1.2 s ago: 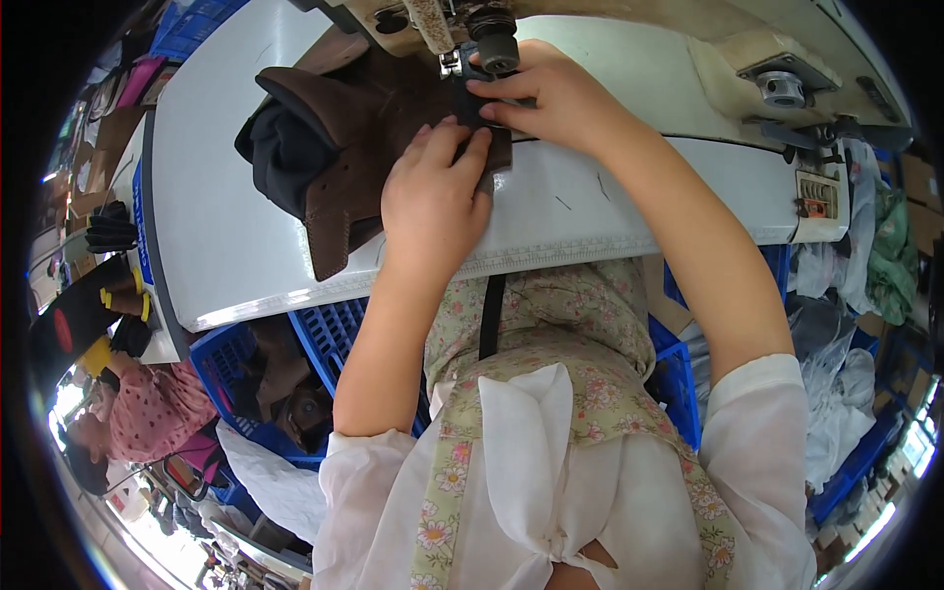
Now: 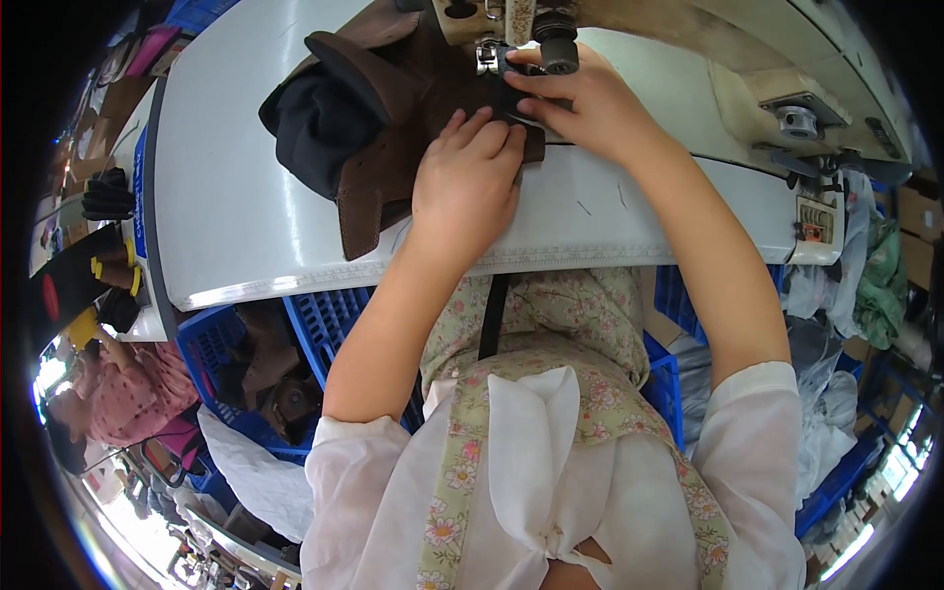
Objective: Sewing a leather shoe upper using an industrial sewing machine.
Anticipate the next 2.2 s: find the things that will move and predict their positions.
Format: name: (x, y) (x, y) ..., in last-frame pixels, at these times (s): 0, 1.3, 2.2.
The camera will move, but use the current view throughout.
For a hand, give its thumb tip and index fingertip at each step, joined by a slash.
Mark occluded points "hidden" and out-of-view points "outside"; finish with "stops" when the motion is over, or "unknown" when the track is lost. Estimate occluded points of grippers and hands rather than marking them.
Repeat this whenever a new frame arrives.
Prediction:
brown leather shoe upper with black lining: (395, 115) (393, 93) (379, 82)
left hand: (502, 173)/(519, 133) (495, 145)/(509, 107) (464, 132)/(491, 98)
right hand: (527, 104)/(508, 78) (520, 79)/(503, 54) (516, 74)/(504, 50)

